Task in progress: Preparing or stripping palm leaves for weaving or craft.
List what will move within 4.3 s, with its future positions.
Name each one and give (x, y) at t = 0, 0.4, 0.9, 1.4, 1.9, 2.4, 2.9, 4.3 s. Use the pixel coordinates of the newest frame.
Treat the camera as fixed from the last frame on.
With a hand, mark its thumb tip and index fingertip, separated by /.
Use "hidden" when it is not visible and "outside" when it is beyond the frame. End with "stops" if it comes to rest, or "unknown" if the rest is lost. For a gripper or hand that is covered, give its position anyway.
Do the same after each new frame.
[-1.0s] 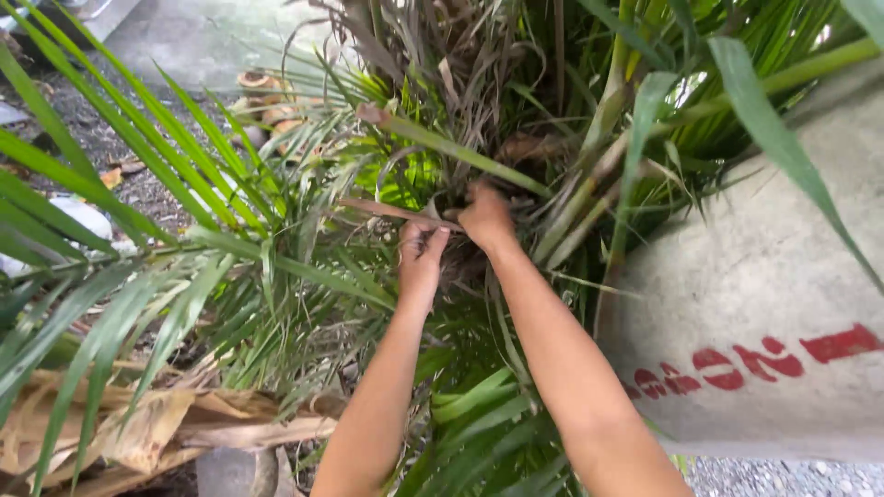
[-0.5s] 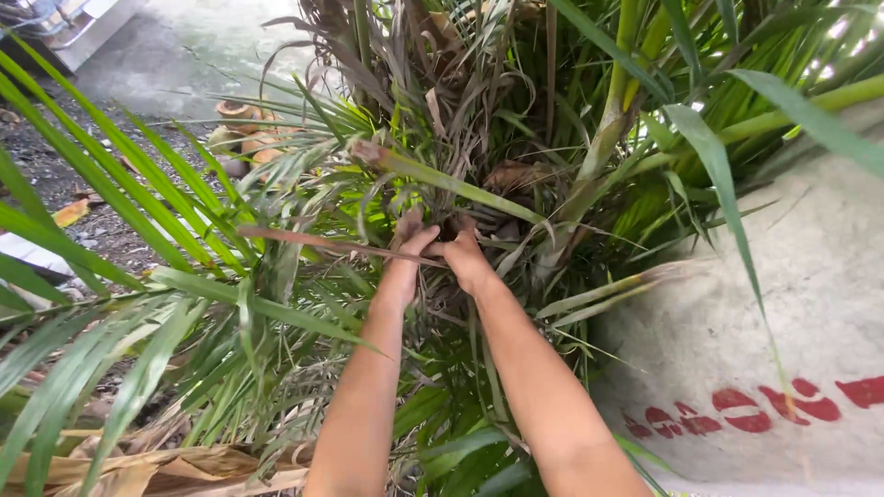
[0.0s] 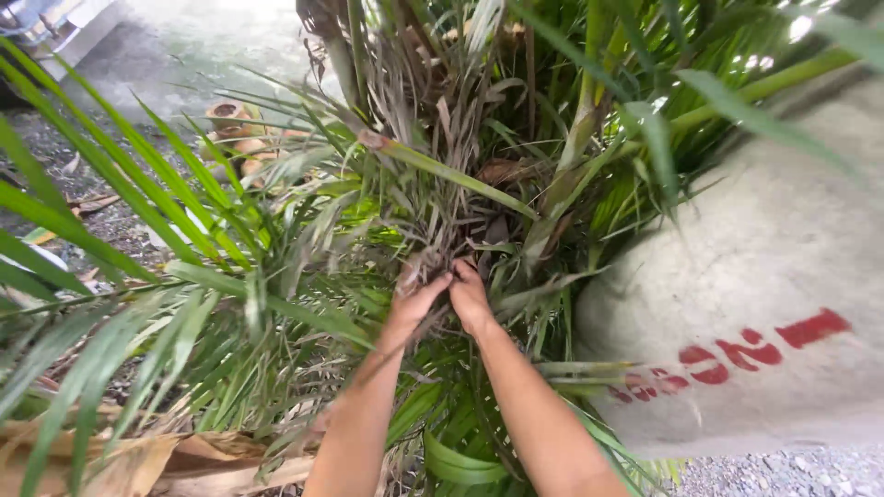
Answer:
bunch of dried grey-brown palm leaves: (439, 232) (443, 253) (442, 266) (421, 270) (459, 244) (463, 267) (489, 265) (496, 269)
left hand: (449, 277)/(439, 256) (458, 307)/(452, 295) (459, 314)/(437, 290) (452, 307)/(434, 301) (473, 293)/(450, 263) (447, 294)/(450, 268) (486, 321)/(475, 294) (477, 330)/(479, 315)
right hand: (448, 275)/(441, 263) (462, 319)/(447, 307) (473, 319)/(462, 289) (519, 266)/(512, 266) (479, 256)/(494, 233) (476, 296)/(464, 279) (467, 306)/(459, 281) (498, 272)/(488, 281)

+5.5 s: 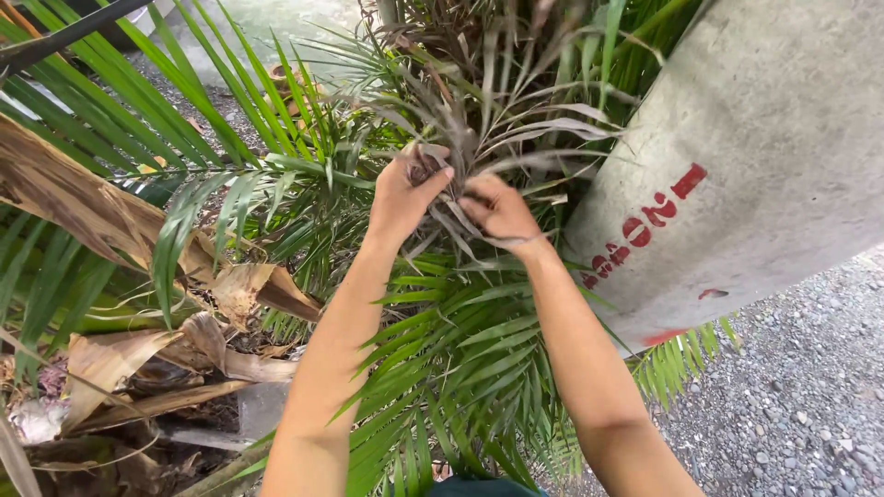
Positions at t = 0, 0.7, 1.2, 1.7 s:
bunch of dried grey-brown palm leaves: (456, 163) (280, 208) (288, 222) (253, 251)
left hand: (450, 172)/(444, 155) (296, 232)/(248, 178) (253, 271)/(230, 242) (137, 308)/(69, 281)
right hand: (458, 206)/(457, 196) (312, 227)/(304, 219) (298, 228)/(298, 184) (243, 253)/(231, 241)

